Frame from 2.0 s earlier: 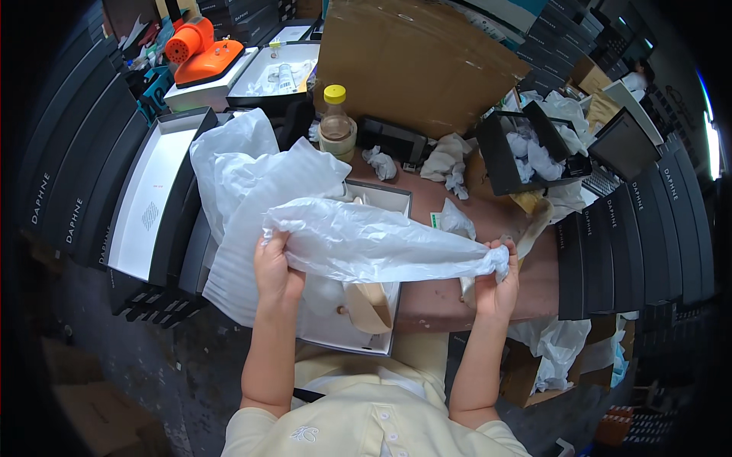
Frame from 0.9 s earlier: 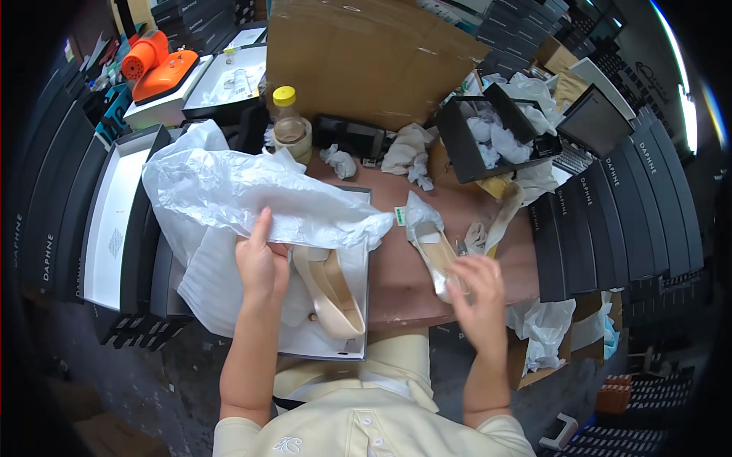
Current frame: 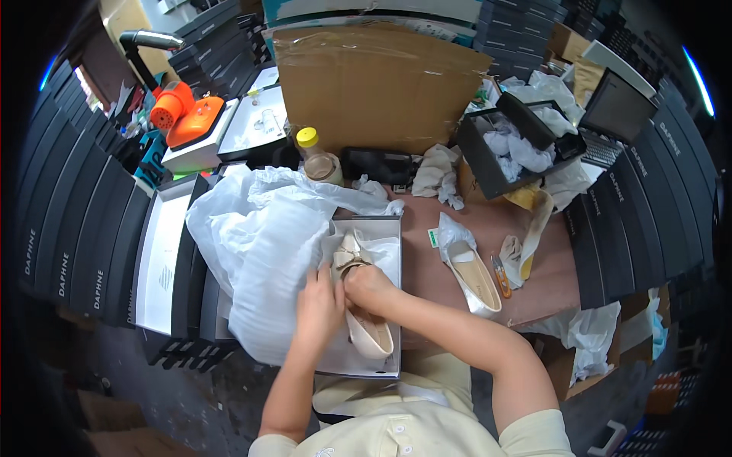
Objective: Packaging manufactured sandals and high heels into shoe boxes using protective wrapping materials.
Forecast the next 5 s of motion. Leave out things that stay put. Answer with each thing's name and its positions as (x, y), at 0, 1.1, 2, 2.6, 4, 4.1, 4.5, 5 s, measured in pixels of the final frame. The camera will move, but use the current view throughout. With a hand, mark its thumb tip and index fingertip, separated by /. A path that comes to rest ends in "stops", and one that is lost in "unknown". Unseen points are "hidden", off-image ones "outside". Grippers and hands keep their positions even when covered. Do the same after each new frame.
cream high-heel shoe with bow: (365, 308) (430, 296) (428, 298) (426, 282) (448, 310) stops
cream high-heel shoe with bow: (470, 271) (470, 271) (470, 271) (470, 271) (500, 277) (497, 278) (503, 302) (499, 307)
white tissue wrapping sheet: (454, 233) (454, 233) (454, 233) (454, 233) (477, 230) (472, 231) (480, 240) (479, 248)
white ribbed foam sheet: (277, 278) (335, 293) stops
left hand: (344, 288)/(329, 266) (425, 334)/(397, 288) (449, 345)/(417, 318) (446, 326)/(411, 303) (511, 313)/(481, 271) (509, 311)/(480, 270) (517, 328)/(491, 289) (512, 339)/(488, 295)
right hand: (353, 295)/(354, 289) (466, 271)/(463, 250) (401, 310)/(416, 292) (423, 316)/(433, 306) (489, 248)/(489, 245) (487, 249)/(486, 245) (524, 228)/(520, 205) (490, 259)/(477, 251)

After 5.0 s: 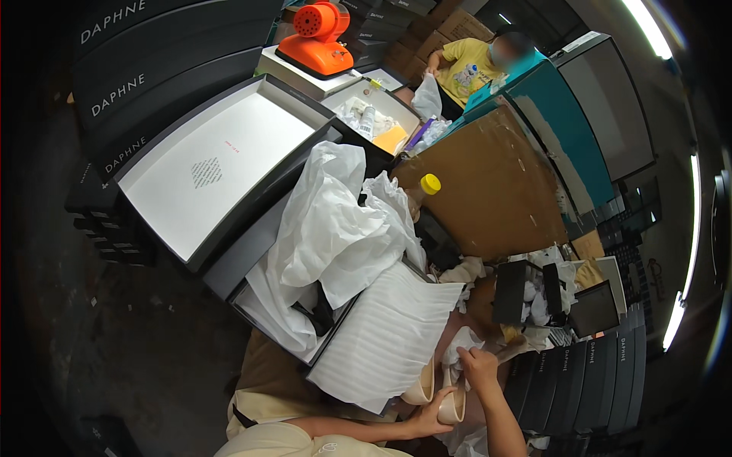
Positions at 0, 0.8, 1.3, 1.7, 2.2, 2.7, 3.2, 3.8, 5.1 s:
cream high-heel shoe with bow: (424, 383) (424, 383) (424, 383) (424, 383) (424, 383) (424, 383) (424, 383) (424, 361) (445, 374)
cream high-heel shoe with bow: (452, 398) (449, 381) (449, 378) (448, 384) (439, 374) (432, 365) (448, 369) outside outside
white tissue wrapping sheet: (462, 348) (463, 292) stops
left hand: (452, 425)/(453, 386) (450, 416)/(456, 381) (450, 418)/(452, 383) (445, 419)/(447, 386) (440, 420)/(443, 388) (428, 432)/(437, 397) (397, 424)/(392, 380) (412, 397)/(406, 372) (435, 425)/(417, 375)
right hand: (462, 360)/(460, 350) (448, 365)/(454, 358) (447, 369)/(455, 351) (429, 361)/(435, 360) (425, 359)/(433, 356) (453, 381)/(463, 371) (438, 404)/(459, 392) outside/(509, 448) outside/(524, 456)

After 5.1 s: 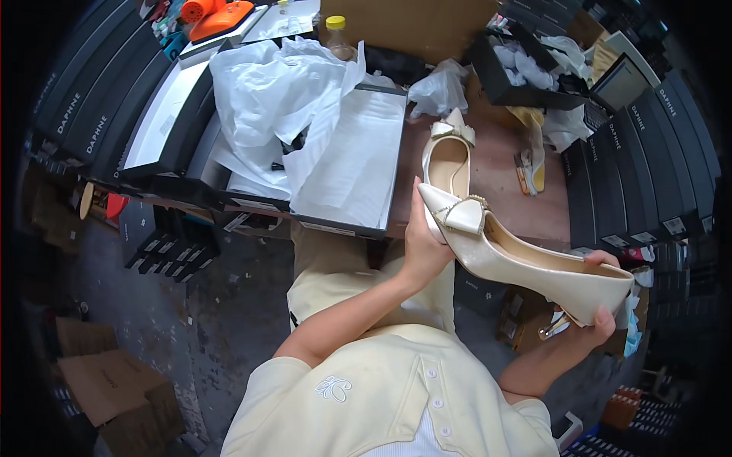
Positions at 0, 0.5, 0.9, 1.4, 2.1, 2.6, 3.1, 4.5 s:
cream high-heel shoe with bow: (448, 166) (447, 164) (441, 158) (454, 146) (454, 156) (445, 169) (441, 173) (441, 173)
cream high-heel shoe with bow: (526, 263) (526, 265) (523, 258) (527, 189) (505, 204) (515, 210) (483, 190) (472, 209)
left hand: (473, 237)/(416, 178) (462, 234)/(418, 186) (452, 229)/(410, 181) (386, 186)/(440, 180) (399, 191)/(428, 204) (456, 223)/(432, 185) (460, 127)/(452, 110) (429, 101)/(433, 101)
right hand: (602, 308)/(599, 254) (598, 307)/(589, 252) (599, 295)/(584, 247) (553, 256)/(524, 224) (531, 258)/(506, 230) (538, 248)/(544, 233) (492, 150)/(497, 134) (500, 191)/(500, 179)

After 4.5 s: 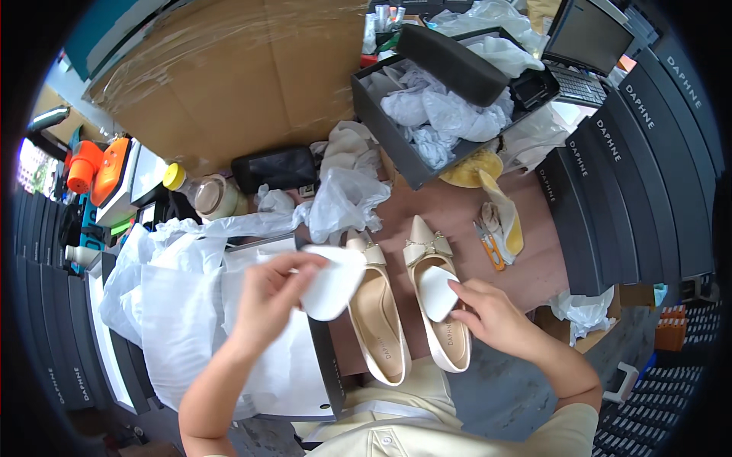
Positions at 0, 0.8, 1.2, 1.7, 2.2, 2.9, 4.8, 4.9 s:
cream high-heel shoe with bow: (375, 316) (375, 316) (375, 316) (375, 316) (375, 316) (375, 316) (357, 400) (360, 402)
white tissue wrapping sheet: (343, 202) (343, 202) (343, 202) (343, 202) (333, 198) (371, 321) (301, 352) (304, 354)
white toe insert: (332, 281) (356, 297) (359, 289) (365, 281) (366, 288) hidden (355, 390) (359, 393)
white toe insert: (437, 292) (454, 289) (429, 276) (432, 270) hidden hidden hidden hidden
left hand: (312, 267)/(320, 253) (353, 333)/(350, 328) (369, 311)/(370, 302) (369, 308)/(368, 290) (348, 239)/(343, 205) (283, 288)/(289, 270) (325, 399)/(338, 352) (330, 404)/(341, 355)
right hand: (458, 306)/(456, 286) (471, 309)/(468, 289) (440, 294)/(437, 281) (438, 291)/(439, 274) (364, 201)/(367, 178) (483, 265)/(461, 258) (430, 407)/(410, 389) (431, 397)/(414, 374)

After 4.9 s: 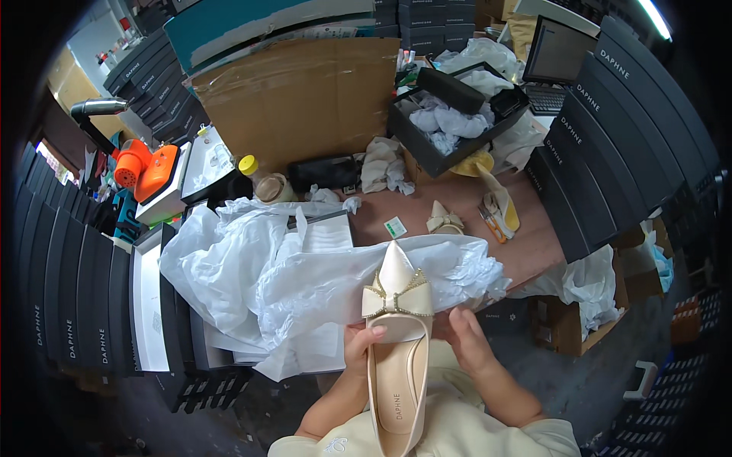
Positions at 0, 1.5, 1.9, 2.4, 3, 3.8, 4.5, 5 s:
cream high-heel shoe with bow: (397, 348) (416, 387) (416, 390) (425, 385) (425, 363) (363, 278) (363, 278) hidden
white tissue wrapping sheet: (280, 208) (280, 208) (280, 208) (280, 208) (280, 208) (280, 208) (270, 209) (269, 195)
white tissue wrapping sheet: (360, 278) (413, 319) (409, 316) (410, 306) (404, 300) (388, 233) hidden hidden
left hand: (377, 328)/(384, 291) (404, 341)/(413, 321) (399, 342)/(387, 298) (407, 346)/(395, 298) (403, 333)/(385, 286) (384, 339)/(366, 300) (376, 336)/(377, 317) (339, 325)/(335, 321)
right hand: (458, 308)/(442, 301) (436, 328)/(416, 287) (432, 376)/(418, 355) (417, 330)/(400, 306) (415, 304)/(397, 276) (356, 217)/(344, 191) (308, 214)/(309, 202) (310, 196)/(311, 192)

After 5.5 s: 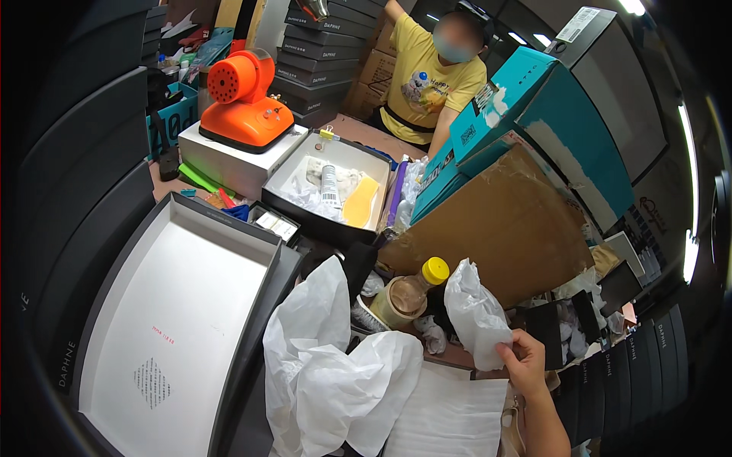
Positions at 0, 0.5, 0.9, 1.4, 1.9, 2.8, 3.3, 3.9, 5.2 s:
white tissue wrapping sheet: (476, 314) (477, 313) (480, 314) (522, 306) (589, 318) outside outside (438, 450) (407, 412)
left hand: (312, 420)/(304, 413) (309, 422)/(300, 415) (308, 419)/(299, 413) (296, 422)/(286, 415) (276, 435)/(266, 427) outside outside outside/(422, 449) (418, 433)/(423, 417)
right hand: (498, 347)/(497, 344) (498, 345)/(498, 344) (500, 346)/(500, 344) (534, 341)/(534, 343) (589, 354)/(586, 356) outside outside (494, 446)/(493, 442) (522, 450)/(538, 432)

